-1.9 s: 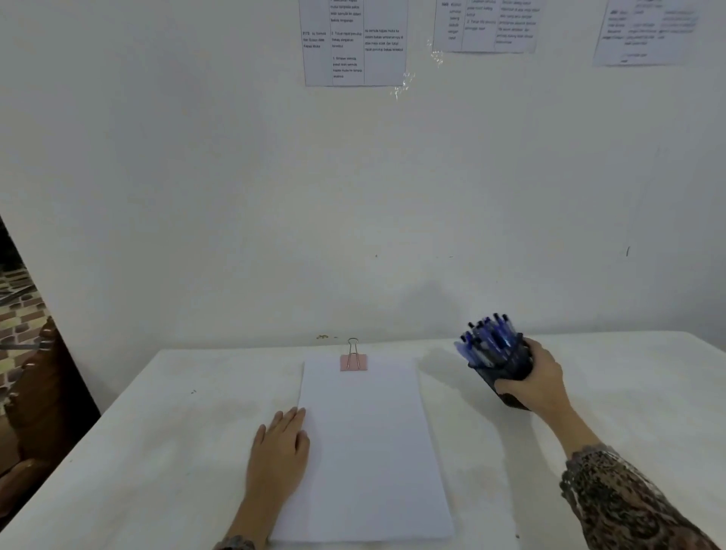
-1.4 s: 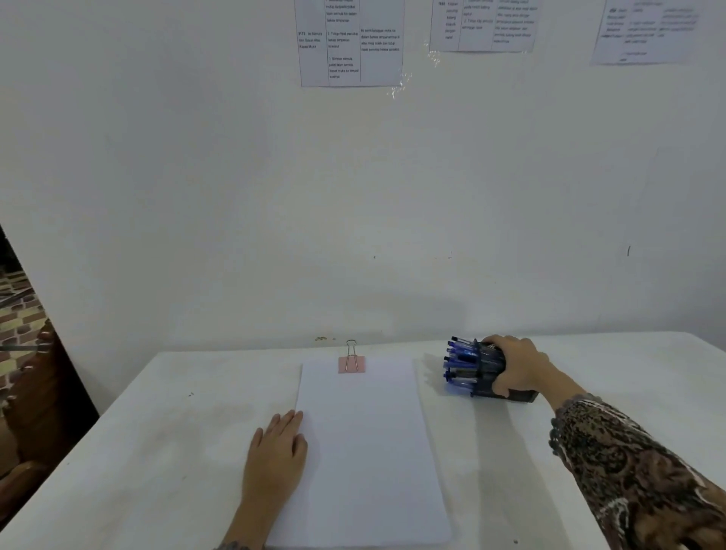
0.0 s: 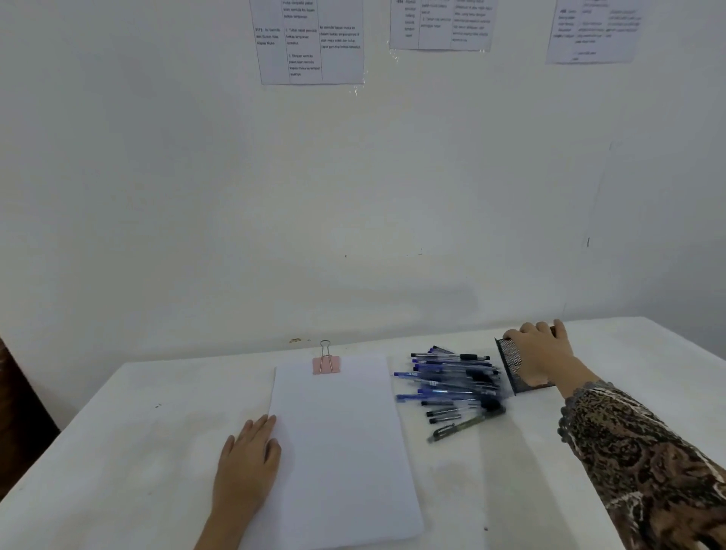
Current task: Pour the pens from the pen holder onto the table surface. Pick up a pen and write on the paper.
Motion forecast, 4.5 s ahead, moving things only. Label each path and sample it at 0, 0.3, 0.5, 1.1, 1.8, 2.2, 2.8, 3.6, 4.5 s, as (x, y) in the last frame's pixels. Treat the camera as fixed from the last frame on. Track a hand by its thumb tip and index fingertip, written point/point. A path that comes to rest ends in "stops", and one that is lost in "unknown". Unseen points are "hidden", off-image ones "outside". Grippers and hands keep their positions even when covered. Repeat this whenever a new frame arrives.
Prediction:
black mesh pen holder: (526, 363) (528, 361) (527, 359) (540, 357) stops
dark gray retractable pen: (463, 425) (463, 425) (463, 425) (463, 425) (467, 441) (469, 367) (461, 397) (339, 347) (296, 355)
right hand: (536, 364)/(506, 329) (537, 378)/(521, 329) (527, 377)/(535, 333) (519, 366)/(572, 352) (448, 454)/(443, 447) (493, 336)/(471, 364) (481, 381)/(467, 394) (330, 339)/(327, 337) (288, 375)/(297, 371)

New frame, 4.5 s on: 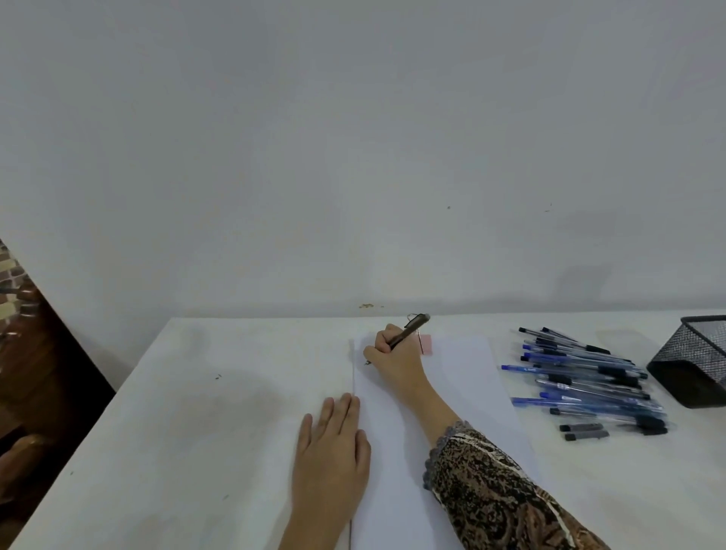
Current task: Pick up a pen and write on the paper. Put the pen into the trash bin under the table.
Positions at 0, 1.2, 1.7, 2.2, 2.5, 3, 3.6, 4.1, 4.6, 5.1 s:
dark gray retractable pen: (399, 338) (398, 335) (397, 338) (437, 354) (453, 387) (472, 409) (498, 419) (602, 505) outside outside
left hand: (360, 431)/(360, 390) (360, 436)/(361, 416) (356, 436)/(353, 379) (362, 448)/(366, 435) (359, 439)/(353, 385) (357, 444)/(346, 385) (359, 437)/(347, 399) (470, 484)/(464, 437) outside outside
right hand: (373, 354)/(390, 353) (376, 350)/(391, 352) (378, 351)/(392, 353) (453, 333)/(432, 346) (468, 362)/(453, 356) (515, 404)/(476, 374) (519, 396)/(504, 391) (629, 480)/(605, 476) outside outside

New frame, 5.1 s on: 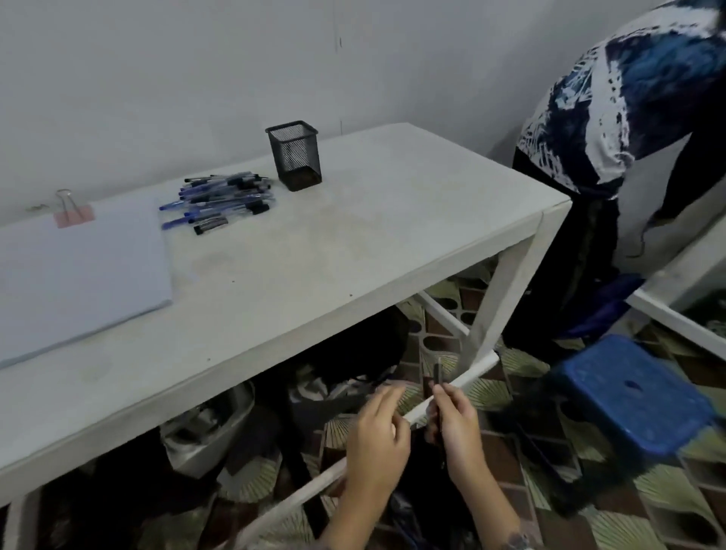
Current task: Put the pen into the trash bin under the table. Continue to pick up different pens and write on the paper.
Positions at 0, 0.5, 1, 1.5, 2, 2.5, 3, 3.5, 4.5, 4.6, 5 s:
dark gray retractable pen: (438, 399) (451, 457) hidden hidden hidden hidden hidden hidden hidden hidden hidden
clear pen with black grip: (234, 221) (234, 221) (234, 221) (234, 221) (234, 221) (234, 221) (234, 221) (234, 221) (106, 153) (110, 160) (105, 171)
left hand: (399, 411)/(407, 378) (414, 463)/(422, 446) (411, 458)/(418, 441) (372, 432)/(377, 412) (263, 408)/(274, 379) (27, 331)/(15, 288) outside outside outside outside outside
right hand: (433, 387)/(426, 393) (447, 462)/(450, 459) (435, 469)/(432, 461) (387, 423)/(382, 421) (289, 374)/(277, 377) (118, 278)/(90, 276) (106, 234)/(86, 232) (200, 214)/(184, 219) (110, 106)/(120, 118) (117, 112)/(123, 124) (117, 143)/(87, 144)

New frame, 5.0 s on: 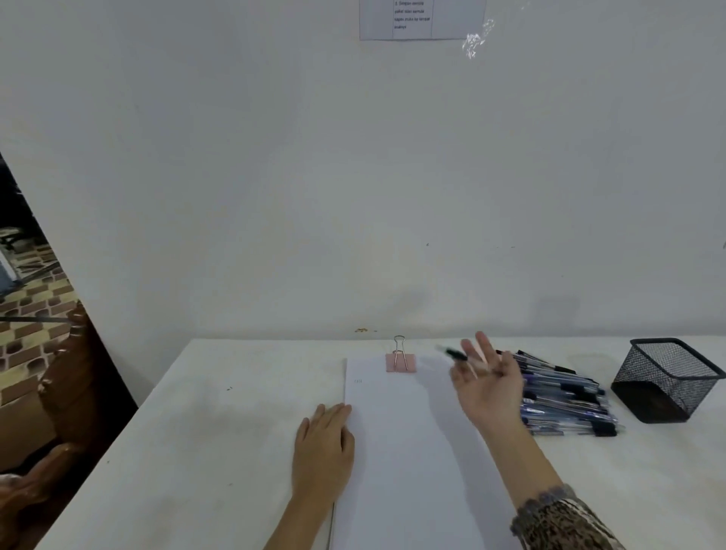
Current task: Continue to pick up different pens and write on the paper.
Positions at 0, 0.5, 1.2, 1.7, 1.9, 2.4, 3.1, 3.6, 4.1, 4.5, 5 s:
clear pen with black grip: (476, 362) (399, 361) (378, 358) (378, 359) (379, 358) (380, 360) (443, 412) (591, 480) (631, 545) hidden hidden
left hand: (340, 421)/(346, 393) (340, 418)/(342, 385) (343, 437)/(352, 430) (346, 442)/(356, 435) (347, 441)/(357, 435) (347, 445)/(358, 440) (342, 420)/(345, 391) (345, 424)/(346, 399) stops
right hand: (498, 339)/(474, 334) (368, 359)/(377, 357) (360, 377)/(372, 376) (363, 375)/(374, 375) (364, 375)/(375, 376) (366, 375)/(375, 375) (457, 387)/(436, 380) (592, 489)/(592, 471) outside (578, 457)/(570, 444) (536, 424)/(521, 415)

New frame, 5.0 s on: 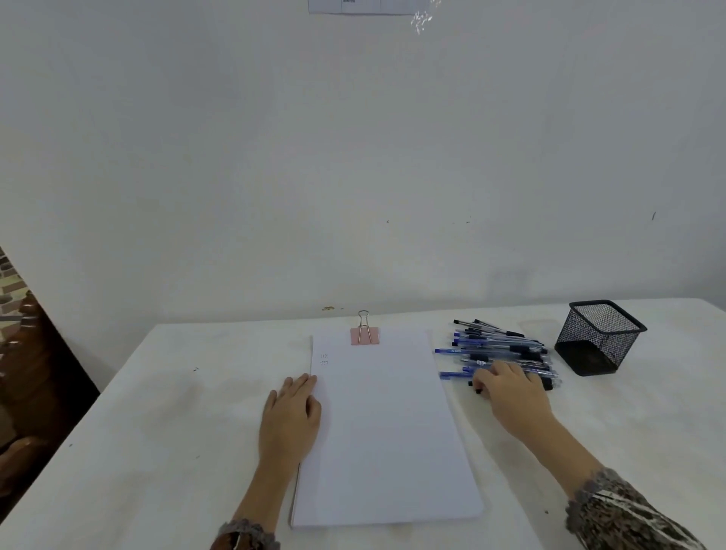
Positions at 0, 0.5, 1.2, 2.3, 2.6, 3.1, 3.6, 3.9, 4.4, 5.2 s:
clear pen with black grip: (510, 381) (472, 344) (362, 334) (340, 333) (342, 337) (343, 338) (369, 333) (369, 364) (400, 395) (501, 398)
left hand: (307, 394)/(311, 369) (306, 393)/(310, 368) (309, 399)/(318, 388) (301, 398)/(310, 368) (306, 394)/(314, 373) (308, 396)/(315, 383) (306, 387)/(310, 363) (307, 391)/(310, 363) (308, 391)/(310, 365) (307, 396)/(311, 371)
right hand: (485, 382)/(474, 375) (508, 299)/(477, 315) (362, 323)/(362, 330) (326, 356)/(337, 352) (329, 353)/(339, 350) (332, 352)/(341, 350) (354, 319)/(356, 343) (369, 349)/(360, 350) (402, 376)/(395, 385) (503, 406)/(488, 399)

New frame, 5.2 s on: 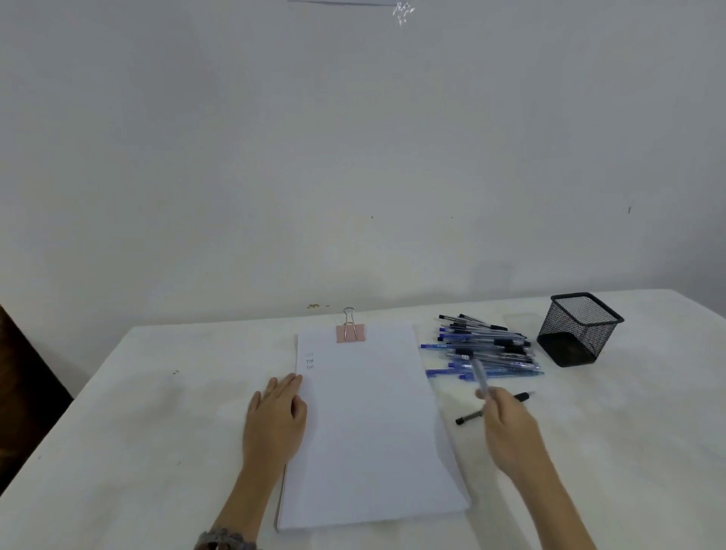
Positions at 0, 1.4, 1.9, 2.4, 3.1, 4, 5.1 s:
clear pen with black grip: (485, 391) (525, 473) stops
clear pen with black grip: (495, 408) (488, 360) (401, 348) (342, 335) (337, 342) (336, 342) (368, 342)
right hand: (487, 399)/(473, 393) (508, 314)/(485, 360) (414, 315)/(388, 312) (316, 345)/(327, 340) (315, 353)/(328, 353) (317, 354)/(329, 352) (359, 317)/(355, 346)

